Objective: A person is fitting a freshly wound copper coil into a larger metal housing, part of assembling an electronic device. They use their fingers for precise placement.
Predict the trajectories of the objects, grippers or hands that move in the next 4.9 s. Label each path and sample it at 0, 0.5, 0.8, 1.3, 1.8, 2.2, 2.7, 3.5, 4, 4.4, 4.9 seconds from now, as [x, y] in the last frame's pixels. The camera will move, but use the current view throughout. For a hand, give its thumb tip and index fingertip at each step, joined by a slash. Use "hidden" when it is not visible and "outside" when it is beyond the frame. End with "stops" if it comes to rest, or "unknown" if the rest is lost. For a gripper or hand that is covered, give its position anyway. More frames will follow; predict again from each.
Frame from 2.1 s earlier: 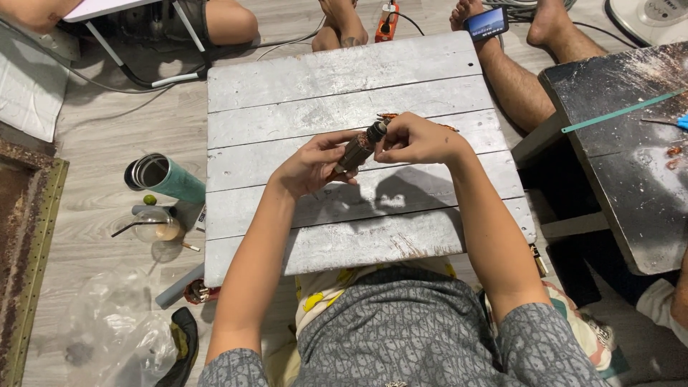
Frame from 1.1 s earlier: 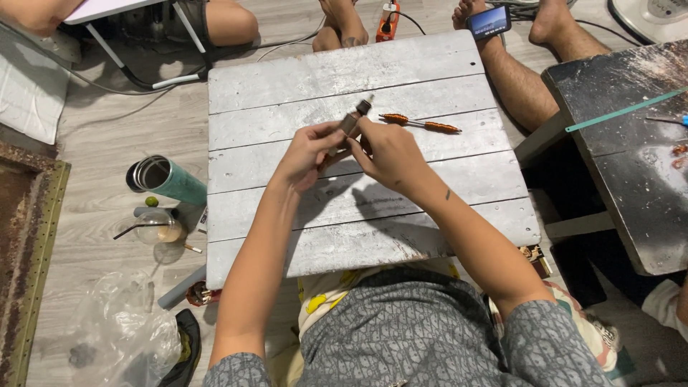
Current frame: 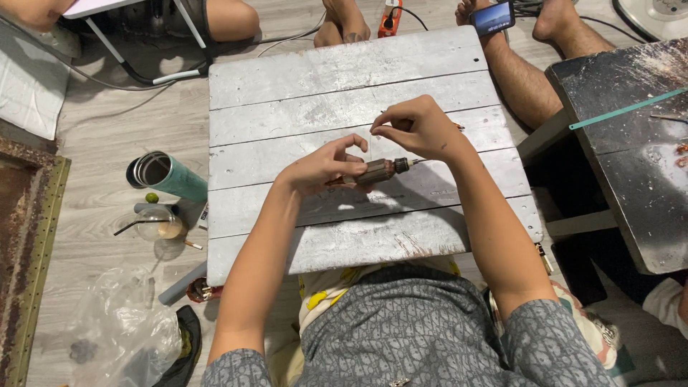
motor armature with copper windings: [375, 171] [347, 131] [335, 110] [345, 134] [367, 168] [345, 130] [343, 127] [371, 163] [353, 149] [339, 112] [329, 112]
left hand: [367, 166]/[372, 153] [340, 130]/[352, 126] [322, 113]/[339, 111] [330, 130]/[355, 130] [359, 163]/[363, 151] [341, 127]/[350, 125] [329, 127]/[348, 125] [361, 158]/[364, 147] [356, 138]/[363, 141] [329, 114]/[342, 116] [314, 105]/[335, 115]
right hand: [375, 129]/[374, 130] [361, 136]/[352, 138] [354, 142]/[341, 137] [363, 142]/[358, 143] [368, 136]/[365, 136] [352, 141]/[353, 139] [355, 139]/[350, 137] [373, 132]/[372, 131] [361, 142]/[361, 138] [352, 136]/[349, 129] [356, 129]/[353, 129]

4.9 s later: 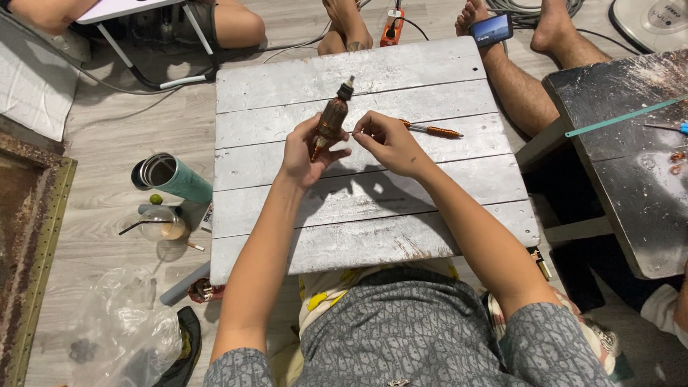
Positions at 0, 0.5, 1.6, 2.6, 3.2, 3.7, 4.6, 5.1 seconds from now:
motor armature with copper windings: [332, 118] [365, 171] [333, 123] [345, 156] [329, 119] [343, 136] [351, 168] [340, 153]
left hand: [319, 112]/[338, 121] [362, 158]/[361, 141] [322, 114]/[327, 118] [340, 144]/[342, 162] [318, 113]/[328, 116] [334, 124]/[341, 126] [344, 164]/[340, 171] [334, 146]/[329, 150]
right hand: [359, 136]/[356, 135] [365, 149]/[368, 152] [348, 145]/[344, 156] [352, 149]/[349, 149] [340, 136]/[335, 131] [350, 140]/[351, 147] [346, 154]/[345, 154] [347, 148]/[340, 145]

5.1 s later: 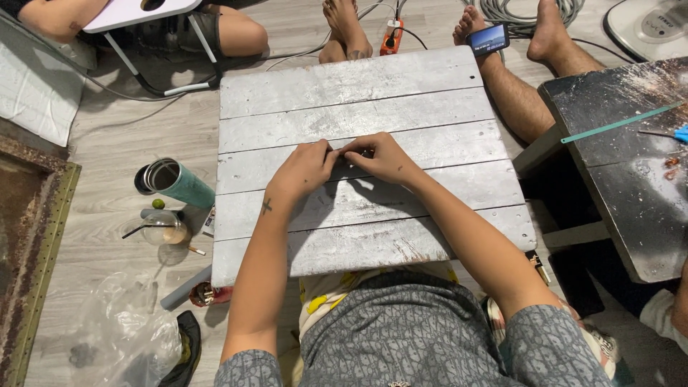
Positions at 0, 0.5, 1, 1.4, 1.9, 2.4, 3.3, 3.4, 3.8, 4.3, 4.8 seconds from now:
motor armature with copper windings: [340, 159] [338, 142] [343, 132] [339, 133] [340, 133] [342, 130] [303, 105] [286, 101] [221, 97] [228, 122] [245, 139]
white wooden plank table: [365, 159] [365, 159] [365, 159] [365, 159] [365, 159] [365, 159] [365, 159] [365, 159] [365, 159] [376, 169] [376, 174]
left hand: [334, 152]/[329, 155] [331, 135]/[331, 143] [332, 127]/[339, 153] [329, 124]/[343, 143] [329, 124]/[341, 145] [350, 133]/[349, 144] [309, 102]/[317, 120] [291, 97]/[302, 113] [221, 93]/[242, 112] [235, 123]/[242, 137] [251, 140]/[252, 153]
right hand: [346, 154]/[339, 151] [349, 151]/[341, 146] [347, 151]/[344, 142] [349, 151]/[346, 145] [346, 151]/[346, 145] [347, 147]/[350, 141] [373, 156]/[366, 140] [370, 159]/[363, 138] [390, 160]/[381, 151] [483, 160]/[491, 129] [488, 176]/[501, 146]

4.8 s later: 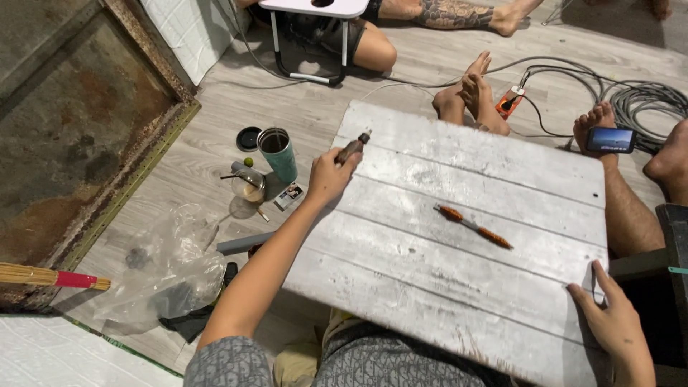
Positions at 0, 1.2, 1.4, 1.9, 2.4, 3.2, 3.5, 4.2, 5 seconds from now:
motor armature with copper windings: [350, 152] [359, 138] [342, 132] [426, 189] [449, 214] [447, 237] [450, 236] [445, 231] [450, 224]
thin rod wound with copper wire: [473, 227] [476, 228] [514, 227] [554, 234] stops
left hand: [357, 155]/[349, 165] [357, 136]/[368, 148] [340, 131]/[352, 138] [436, 198]/[432, 197] [455, 226]/[454, 215] [457, 253]/[443, 232] [454, 250]/[441, 231] [439, 222]/[437, 223] [444, 210]/[444, 218]
right hand: [573, 288]/[596, 263] [484, 237]/[471, 226] [527, 236]/[514, 217] [444, 237]/[456, 198] [452, 229]/[447, 234] [454, 245]/[450, 238] [457, 245]/[449, 235] [449, 249]/[444, 230] [451, 244]/[449, 236]

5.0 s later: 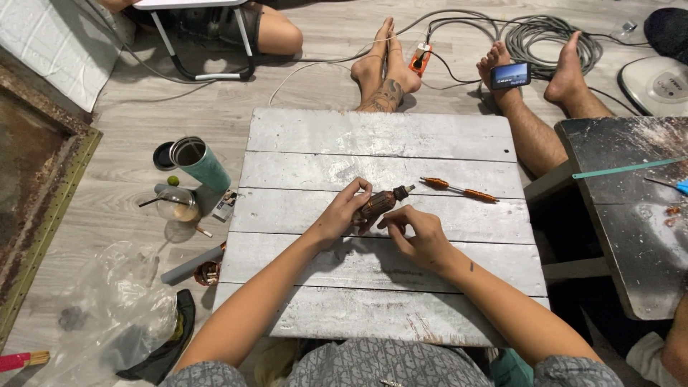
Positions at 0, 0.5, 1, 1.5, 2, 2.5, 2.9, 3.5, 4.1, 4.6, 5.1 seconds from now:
motor armature with copper windings: [377, 205] [378, 210] [382, 245] [378, 214] [374, 198] [383, 245] [367, 205] [378, 249] [369, 225] [360, 205] [363, 198]
thin rod wound with copper wire: [459, 190] [459, 190] [459, 190] [459, 190] [459, 190] [459, 190] [459, 190] [459, 190] [459, 190] [459, 190] [446, 196]
left hand: [368, 193]/[371, 200] [371, 196]/[371, 193] [382, 232]/[377, 226] [376, 207]/[376, 215] [365, 189]/[366, 191] [380, 237]/[372, 231] [370, 204]/[364, 200] [377, 236]/[369, 233] [373, 222]/[368, 217] [368, 202]/[359, 204] [371, 196]/[363, 201]
right hand: [386, 222]/[381, 216] [387, 219]/[385, 219] [390, 218]/[387, 217] [378, 226]/[375, 219] [381, 214]/[378, 213] [386, 222]/[387, 224] [374, 224]/[369, 215] [379, 226]/[382, 229] [376, 228]/[373, 224] [375, 230]/[366, 208] [403, 203]/[394, 183]

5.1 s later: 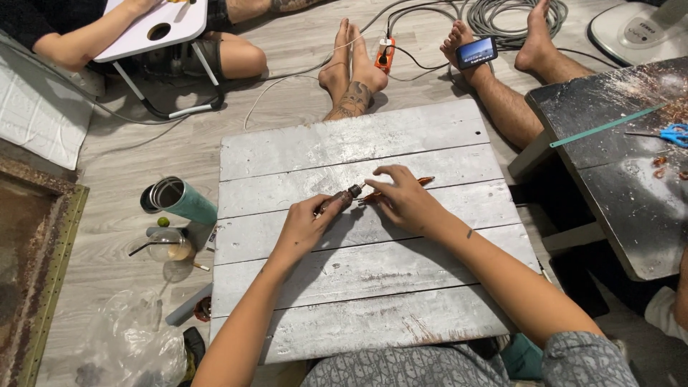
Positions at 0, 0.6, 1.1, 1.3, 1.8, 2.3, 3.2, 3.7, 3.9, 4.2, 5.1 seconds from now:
motor armature with copper windings: [337, 203] [285, 173] [314, 183] [337, 194] [335, 192] [342, 215] [340, 205] [346, 243] [339, 225] [342, 211] [347, 234]
thin rod wound with copper wire: [398, 190] [420, 188] [430, 201] stops
left hand: [342, 200]/[339, 205] [294, 178]/[278, 170] [327, 192]/[308, 178] [348, 204]/[328, 185] [338, 195]/[331, 188] [339, 211]/[333, 211] [342, 204]/[330, 203] [353, 248]/[340, 239] [352, 231]/[336, 224] [348, 215]/[332, 210] [353, 241]/[341, 227]
right hand: [379, 200]/[366, 182] [415, 197]/[410, 185] [370, 206]/[364, 170] [352, 218]/[351, 193] [346, 225]/[346, 229] [356, 227]/[363, 238] [353, 222]/[361, 232] [355, 228]/[354, 233] [354, 230]/[356, 235] [356, 227]/[352, 228] [359, 215]/[355, 215]

